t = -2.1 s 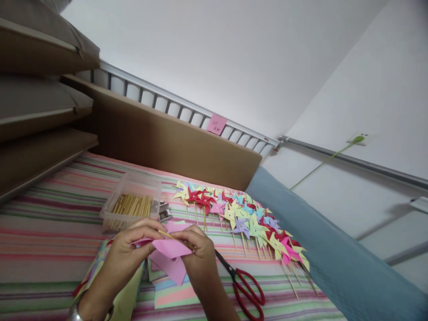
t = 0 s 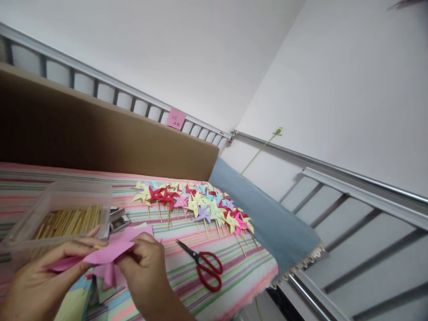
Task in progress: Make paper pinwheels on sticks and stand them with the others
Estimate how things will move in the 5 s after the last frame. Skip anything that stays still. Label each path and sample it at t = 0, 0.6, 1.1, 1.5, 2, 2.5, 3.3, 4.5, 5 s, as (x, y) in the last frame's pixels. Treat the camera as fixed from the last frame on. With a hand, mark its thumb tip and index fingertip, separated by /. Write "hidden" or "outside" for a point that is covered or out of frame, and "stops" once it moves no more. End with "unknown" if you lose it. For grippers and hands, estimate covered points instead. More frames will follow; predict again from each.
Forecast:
pink paper pinwheel on a stick: (104, 256) (82, 264) (99, 258) (98, 258) (103, 261) (100, 260) (98, 268) (100, 245) (117, 250)
right hand: (114, 253)/(106, 251) (141, 265)/(136, 261) (118, 250)/(122, 248) (119, 246)/(126, 251) (122, 246)/(124, 249) (125, 252)/(122, 256) (132, 290)/(131, 301) (127, 279)/(127, 279) (156, 266)/(155, 270)

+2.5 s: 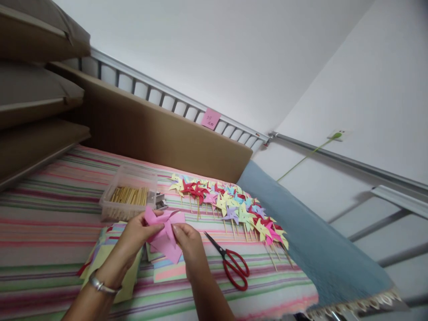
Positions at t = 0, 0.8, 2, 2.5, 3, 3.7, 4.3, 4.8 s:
pink paper pinwheel on a stick: (165, 224) (166, 227) (166, 212) (175, 220) (171, 230) (189, 217) (199, 202) (193, 194)
left hand: (165, 223)/(162, 213) (165, 221)/(161, 211) (166, 221)/(167, 220) (157, 226)/(156, 208) (161, 238)/(161, 230) (156, 225)/(156, 214) (162, 228)/(160, 221) (158, 227)/(158, 221)
right hand: (173, 226)/(169, 229) (177, 256)/(175, 265) (175, 246)/(172, 247) (195, 244)/(193, 248) (195, 252)/(193, 257) (200, 244)/(200, 243) (201, 221)/(200, 222) (193, 206)/(194, 206)

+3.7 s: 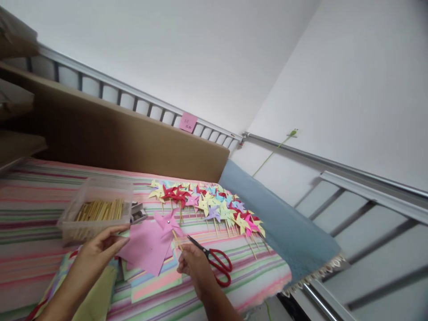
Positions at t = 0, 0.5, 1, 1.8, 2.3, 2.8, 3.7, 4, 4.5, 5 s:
pink paper pinwheel on a stick: (169, 224) (180, 206) (174, 199) stops
yellow paper square: (97, 294) (97, 294) (97, 294) (97, 294) (97, 294) (97, 294) (85, 310) (88, 310) (94, 312) outside
left hand: (129, 238)/(130, 227) (136, 241)/(135, 234) (132, 240)/(133, 234) (128, 243)/(129, 236) outside/(52, 316) unknown
right hand: (180, 250)/(181, 249) (182, 226)/(182, 227) (174, 211)/(175, 211) (172, 212)/(174, 210) (190, 281)/(184, 281) (187, 315)/(179, 308) outside outside outside outside

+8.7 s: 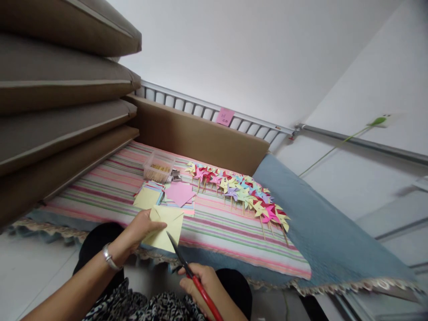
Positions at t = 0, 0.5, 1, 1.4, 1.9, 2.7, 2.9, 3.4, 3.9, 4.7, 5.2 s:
yellow paper square: (164, 227) (162, 224) (179, 253) (179, 232) (164, 225) (163, 227) (165, 229) (167, 231) (167, 231) (166, 232) (180, 248)
red-handled scissors: (192, 276) (199, 281) (205, 237) (208, 230) (199, 245) (194, 287) (194, 287) (195, 287) (195, 286) (214, 293) (205, 241)
left hand: (168, 224)/(167, 217) (167, 220)/(165, 215) (183, 249)/(188, 239) (172, 226)/(180, 224) (171, 224)/(171, 216) (168, 225)/(168, 219) (169, 228)/(170, 221) (169, 230)/(172, 223) (171, 230)/(173, 223) (169, 231)/(171, 227) (182, 243)/(186, 243)
right hand: (180, 282)/(177, 279) (201, 301)/(188, 293) (193, 241)/(192, 220) (196, 228)/(200, 215) (186, 245)/(188, 230) (180, 296)/(180, 290) (181, 295)/(181, 288) (181, 292)/(181, 286) (182, 291)/(181, 288) (208, 293)/(198, 272) (192, 242)/(194, 226)

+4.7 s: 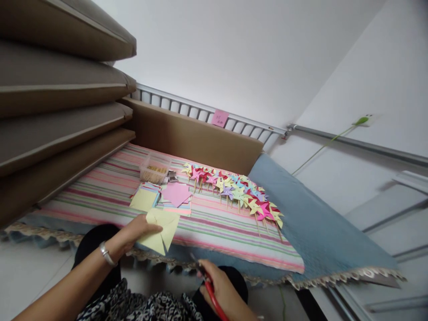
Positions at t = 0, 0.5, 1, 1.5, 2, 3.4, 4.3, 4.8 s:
yellow paper square: (161, 230) (175, 244) (168, 236) (155, 228) (159, 231) (173, 243) (172, 236) (168, 237)
red-handled scissors: (208, 285) (199, 237) (190, 241) (190, 279) (188, 277) (197, 238) (194, 237) (190, 241)
left hand: (164, 229)/(166, 226) (177, 240)/(181, 239) (173, 232)/(175, 227) (160, 224)/(161, 220) (163, 228)/(166, 222) (172, 241)/(176, 241) (164, 235)/(165, 227) (171, 236)/(174, 233)
right hand: (203, 286)/(193, 268) (187, 239)/(189, 223) (180, 237)/(184, 225) (178, 286)/(176, 278) (177, 281)/(173, 276) (186, 239)/(189, 225) (183, 234)/(189, 222) (180, 238)/(187, 225)

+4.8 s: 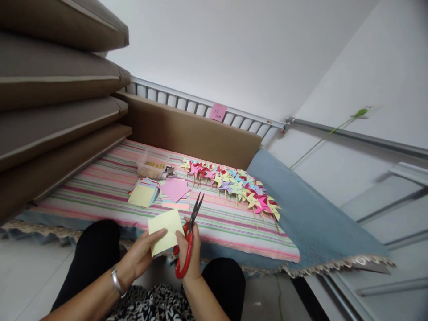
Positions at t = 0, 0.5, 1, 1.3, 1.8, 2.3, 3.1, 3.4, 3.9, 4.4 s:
yellow paper square: (166, 231) (156, 223) (158, 225) (160, 225) (158, 224) (151, 221) (161, 214) (167, 224) (173, 214) (164, 221)
red-handled scissors: (188, 235) (190, 265) (191, 269) (190, 267) (192, 271) (207, 230) (206, 211) stops
left hand: (168, 230)/(172, 227) (159, 222)/(161, 217) (161, 223)/(164, 219) (162, 224)/(165, 220) (160, 222)/(163, 218) (155, 219)/(156, 221) (164, 214)/(165, 213) (170, 222)/(171, 220) (154, 217)/(159, 221) (156, 216)/(164, 215)
right hand: (178, 232)/(185, 220) (178, 268)/(177, 261) (179, 275)/(176, 269) (177, 275)/(176, 269) (185, 284)/(180, 272) (208, 229)/(208, 224) (189, 209)/(188, 207) (170, 217)/(171, 214) (177, 209)/(178, 209) (172, 231)/(161, 228)

